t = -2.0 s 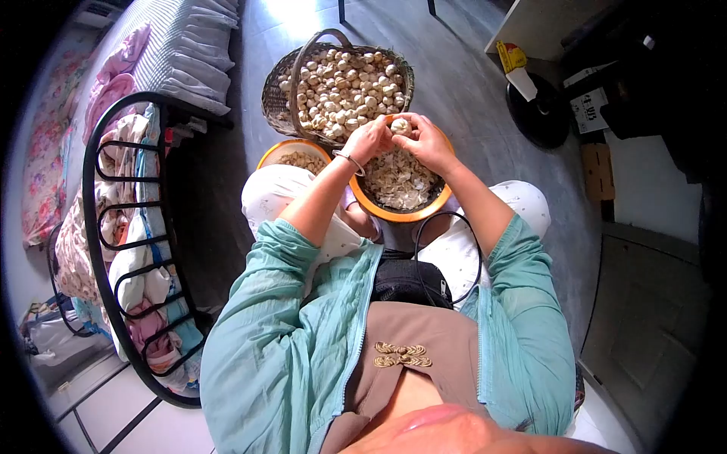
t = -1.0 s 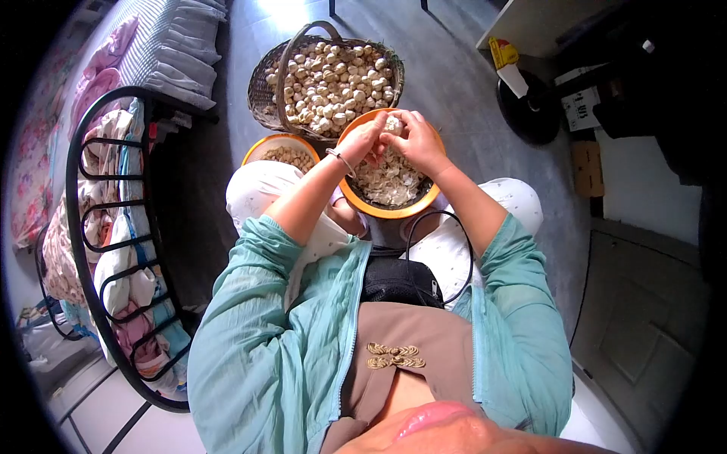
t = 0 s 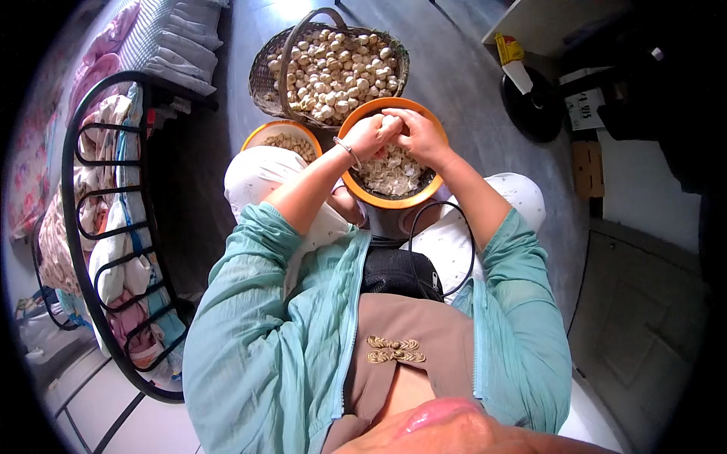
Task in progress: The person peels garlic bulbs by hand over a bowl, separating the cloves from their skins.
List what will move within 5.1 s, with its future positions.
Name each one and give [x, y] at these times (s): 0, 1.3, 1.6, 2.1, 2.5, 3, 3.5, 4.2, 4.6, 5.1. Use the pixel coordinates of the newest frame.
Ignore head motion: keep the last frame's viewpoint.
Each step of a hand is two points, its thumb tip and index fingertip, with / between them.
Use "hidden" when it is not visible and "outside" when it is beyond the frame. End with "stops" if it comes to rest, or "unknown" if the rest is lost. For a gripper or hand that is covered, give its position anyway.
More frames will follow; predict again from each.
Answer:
left hand: [399, 116]/[396, 133] [388, 108]/[398, 125] [391, 112]/[403, 128] [389, 117]/[400, 126] [389, 117]/[401, 124] [389, 115]/[402, 122] [391, 113]/[402, 120] [392, 114]/[399, 125] [397, 117]/[393, 125] [378, 107]/[391, 115]
right hand: [389, 133]/[388, 109] [399, 112]/[393, 106] [405, 108]/[395, 115] [400, 107]/[391, 115] [400, 108]/[391, 116] [405, 115]/[408, 124] [392, 115]/[388, 115] [403, 111]/[398, 115] [399, 111]/[395, 113] [390, 113]/[380, 106]

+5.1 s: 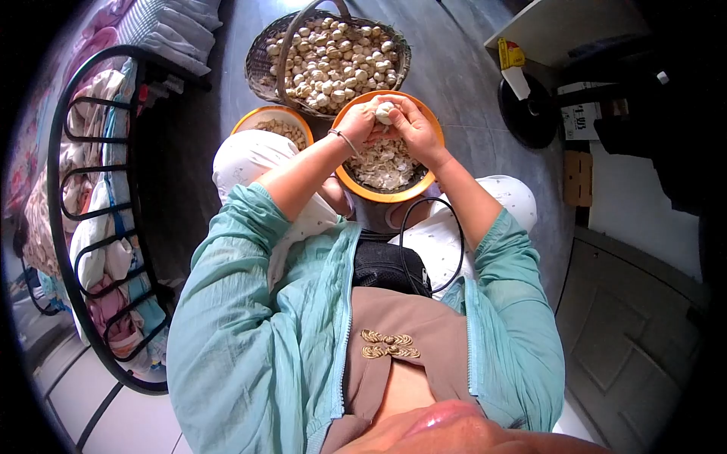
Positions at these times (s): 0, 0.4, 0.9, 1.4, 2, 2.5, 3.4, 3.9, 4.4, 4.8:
left hand: [378, 98]/[390, 108] [381, 104]/[387, 112] [380, 93]/[386, 105] [380, 117]/[376, 124] [385, 100]/[377, 102] [382, 119]/[379, 119] [377, 90]/[391, 104] [385, 118]/[378, 123] [382, 93]/[386, 113] [388, 115]/[389, 126]
right hand: [392, 105]/[382, 98] [407, 99]/[397, 100] [401, 106]/[384, 99] [406, 99]/[396, 93] [398, 107]/[387, 104] [402, 104]/[392, 93] [391, 111]/[383, 97] [402, 104]/[394, 93] [388, 114]/[384, 104] [399, 106]/[390, 94]

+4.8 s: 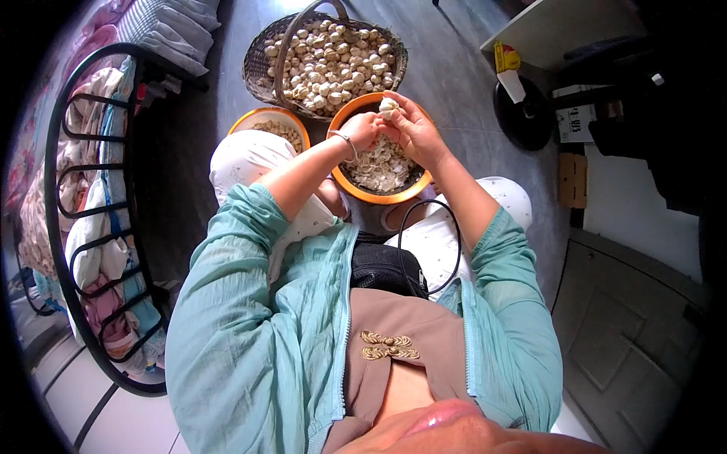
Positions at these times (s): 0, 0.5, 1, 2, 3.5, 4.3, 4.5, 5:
left hand: [385, 116]/[386, 128] [393, 103]/[386, 118] [384, 110]/[383, 119] [388, 101]/[393, 113] [393, 119]/[397, 119] [380, 102]/[392, 103] [387, 101]/[392, 107] [395, 108]/[392, 120]
right hand: [396, 108]/[388, 96] [394, 107]/[382, 112] [400, 104]/[385, 102] [392, 110]/[393, 101] [403, 107]/[393, 106] stops

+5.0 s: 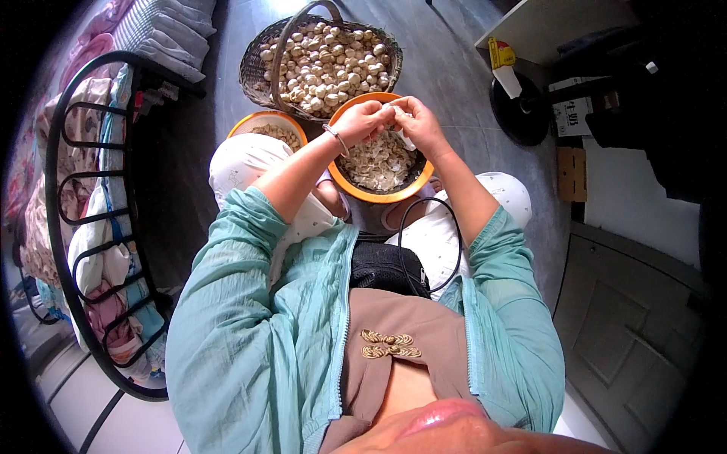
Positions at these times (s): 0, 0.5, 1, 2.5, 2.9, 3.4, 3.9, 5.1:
right hand: [394, 105]/[392, 106] [396, 103]/[392, 106] [407, 96]/[398, 94] [399, 100]/[391, 100] [395, 103]/[392, 107] stops

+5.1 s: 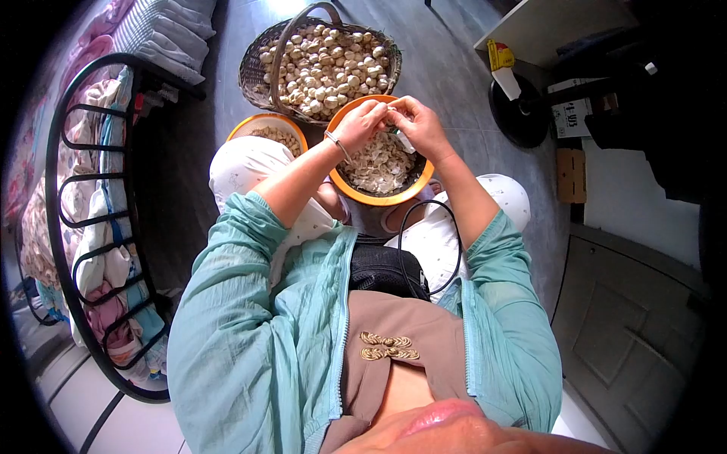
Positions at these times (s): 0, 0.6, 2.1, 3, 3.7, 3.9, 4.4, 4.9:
left hand: [384, 103]/[389, 112] [383, 96]/[386, 107] [388, 108]/[385, 122] [370, 105]/[376, 106] [386, 105]/[383, 115] [379, 99]/[382, 112] [390, 110]/[389, 124] [383, 104]/[388, 118]

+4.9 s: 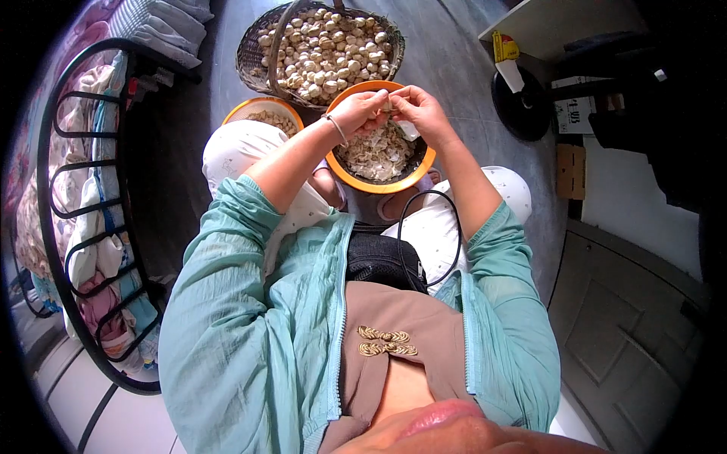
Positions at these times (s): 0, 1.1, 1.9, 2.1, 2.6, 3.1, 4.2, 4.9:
left hand: [385, 90]/[390, 105] [385, 88]/[388, 99] [388, 93]/[389, 101] [387, 93]/[391, 100] [389, 94]/[391, 105] [386, 88]/[393, 92] [397, 112]/[387, 110] [395, 95]/[393, 110]

